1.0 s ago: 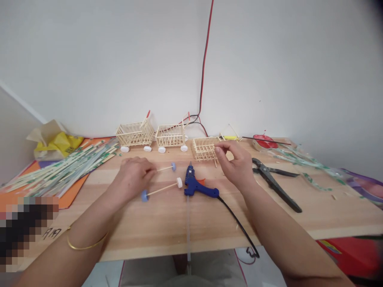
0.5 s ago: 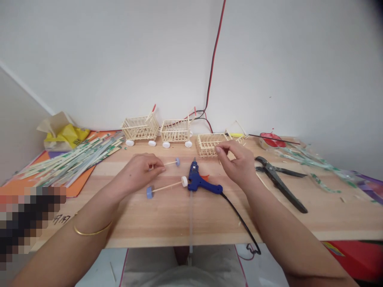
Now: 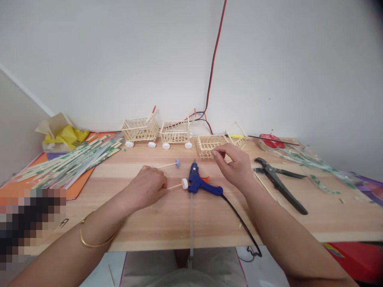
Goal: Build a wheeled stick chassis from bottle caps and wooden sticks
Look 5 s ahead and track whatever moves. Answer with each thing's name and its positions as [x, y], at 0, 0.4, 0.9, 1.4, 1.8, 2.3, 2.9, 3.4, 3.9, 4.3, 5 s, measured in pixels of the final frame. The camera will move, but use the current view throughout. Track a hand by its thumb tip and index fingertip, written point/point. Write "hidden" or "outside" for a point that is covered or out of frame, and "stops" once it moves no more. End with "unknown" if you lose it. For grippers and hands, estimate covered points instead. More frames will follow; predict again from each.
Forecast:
stick axle with one white and one blue cap: [171, 187] [152, 162] [141, 160] [143, 162] [146, 162] [146, 166] [144, 161] [146, 161] stops
stick axle with two blue caps: [163, 167] [163, 167] [159, 169] [161, 173] [164, 180] stops
left hand: [166, 187]/[161, 193] [150, 168]/[146, 173] [143, 162]/[134, 167] [144, 165]/[136, 168] [148, 165]/[140, 169] [144, 167]/[142, 167] [132, 174]/[133, 165] [132, 173]/[131, 170] [143, 163]/[135, 166] [143, 147]/[137, 159] [135, 142]/[139, 149]
right hand: [215, 153]/[214, 155] [208, 157]/[207, 159] [169, 169]/[167, 168] [168, 167]/[168, 170] [169, 176]/[168, 178] [169, 161]/[165, 160] [163, 156]/[155, 150] [163, 156]/[157, 152] [163, 156]/[156, 150] [175, 150]/[172, 148] [248, 169]/[247, 175]

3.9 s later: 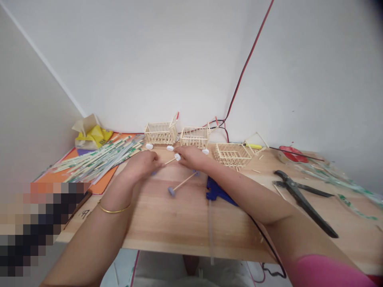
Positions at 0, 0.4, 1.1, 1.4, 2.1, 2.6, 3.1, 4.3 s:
short wooden stick: hidden hidden hidden hidden hidden [250, 172] [254, 174] [200, 183]
short wooden stick: hidden hidden hidden hidden hidden hidden [254, 178] [200, 185]
left hand: [163, 165]/[155, 167] [167, 150]/[159, 160] [163, 145]/[163, 151] [167, 147]/[167, 153] [168, 148]/[166, 155] [169, 148]/[166, 156] [169, 148]/[167, 154] [201, 188]/[201, 191]
right hand: [181, 160]/[175, 153] [198, 155]/[194, 153] [273, 181]/[271, 187] [285, 179]/[280, 182] [243, 170]/[244, 172] [258, 177]/[258, 180] [261, 184]/[263, 185] [199, 192]/[205, 195]

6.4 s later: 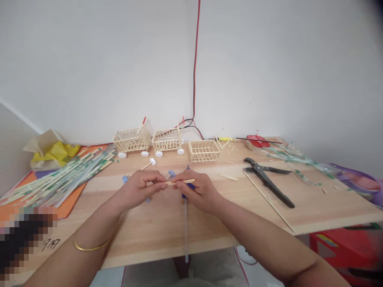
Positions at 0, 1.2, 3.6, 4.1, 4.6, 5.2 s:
stick axle with one white and one blue cap: [141, 169] [141, 169] [133, 175] stops
blue hot glue gun: [190, 187] [190, 187] hidden [150, 171] stops
short wooden stick: [183, 182] [167, 177] [122, 170] stops
short wooden stick: [162, 183] [165, 177] [121, 172] stops
left hand: [168, 185]/[166, 191] [155, 173]/[153, 180] [128, 185]/[127, 177] stops

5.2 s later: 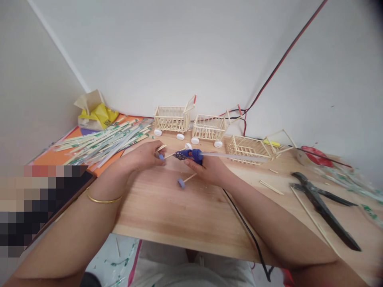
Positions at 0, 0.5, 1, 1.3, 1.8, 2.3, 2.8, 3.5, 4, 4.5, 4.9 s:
blue hot glue gun: [193, 155] [202, 149] [200, 150] [200, 150] [200, 151] [202, 153] [200, 151] [233, 172] [239, 209] stops
short wooden stick: [160, 147] [161, 147] [160, 148] [160, 147] [160, 148] [161, 147] [160, 147] [156, 140] [175, 148] [186, 143] [185, 151]
short wooden stick: [160, 149] [160, 149] [160, 149] [160, 149] [160, 149] [160, 149] [160, 149] [155, 141] [170, 142] [165, 132] hidden
left hand: [164, 162]/[163, 155] [164, 162]/[162, 156] [164, 162]/[163, 156] [164, 162]/[163, 156] [163, 162]/[162, 156] [163, 162]/[162, 156] [164, 162]/[163, 157] [166, 148]/[164, 149] [179, 136]/[179, 135] [171, 135]/[175, 133] [168, 159]/[164, 154]
right hand: [187, 160]/[186, 159] [196, 153]/[197, 157] [194, 155]/[191, 151] [194, 155]/[192, 153] [194, 155]/[192, 152] [195, 157]/[192, 153] [193, 155]/[194, 154] [225, 184]/[232, 175] [243, 180]/[240, 176] [191, 153]/[191, 157] [192, 156]/[193, 159]

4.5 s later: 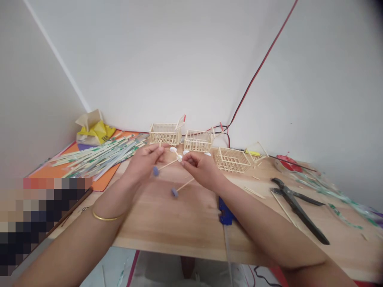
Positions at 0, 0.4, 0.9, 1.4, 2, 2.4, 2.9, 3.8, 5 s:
short wooden stick: [178, 155] [178, 162] [177, 165] [178, 166] [179, 172] stops
short wooden stick: [160, 146] hidden hidden hidden hidden [156, 157] [168, 162] [170, 172] [169, 171]
left hand: [166, 149]/[168, 147] [163, 170]/[159, 166] [163, 170]/[159, 168] [162, 172]/[159, 170] [164, 175]/[160, 169] [159, 144]/[164, 147] [164, 158]/[162, 149] [156, 174]/[159, 167] [155, 173]/[158, 173]
right hand: [182, 164]/[183, 167] [184, 167]/[185, 170] [182, 167]/[182, 171] [183, 168]/[183, 171] [183, 170]/[183, 170] [174, 160]/[175, 163] [174, 169]/[175, 170] [179, 176]/[178, 178] [176, 175]/[175, 177]

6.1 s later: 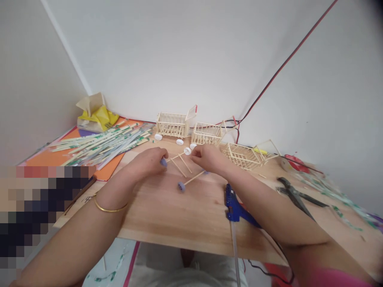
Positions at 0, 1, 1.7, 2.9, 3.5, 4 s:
left hand: [163, 167]/[167, 162] [172, 156]/[171, 155] [171, 166]/[170, 156] [170, 161]/[169, 161] stops
right hand: [193, 158]/[194, 162] [216, 168]/[219, 174] [191, 162]/[191, 164] [185, 159]/[186, 160] stops

